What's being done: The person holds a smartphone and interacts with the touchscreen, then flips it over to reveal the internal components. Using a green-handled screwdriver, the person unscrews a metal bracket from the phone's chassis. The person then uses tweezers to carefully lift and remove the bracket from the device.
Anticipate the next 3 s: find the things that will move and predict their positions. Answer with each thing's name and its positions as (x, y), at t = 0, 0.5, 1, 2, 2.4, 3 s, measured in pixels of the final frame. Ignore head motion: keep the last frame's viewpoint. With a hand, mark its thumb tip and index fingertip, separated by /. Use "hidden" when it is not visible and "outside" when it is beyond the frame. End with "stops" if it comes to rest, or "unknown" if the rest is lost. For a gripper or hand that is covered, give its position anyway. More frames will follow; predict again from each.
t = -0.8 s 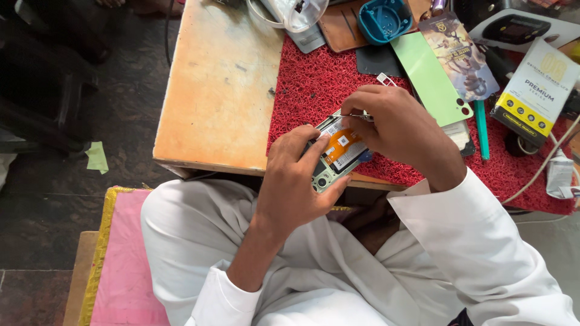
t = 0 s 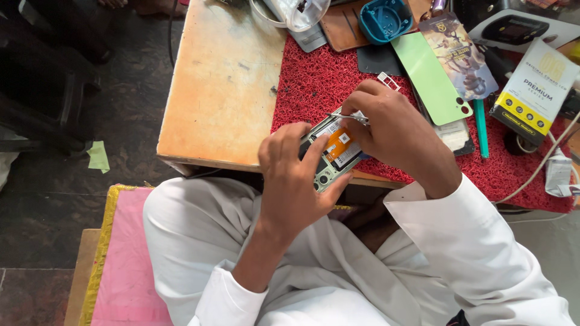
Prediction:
metal tweezers: (353, 117) (345, 116) (343, 117) (343, 121) stops
left hand: (345, 178)/(324, 139) (344, 175)/(315, 139) (343, 174)/(312, 140) stops

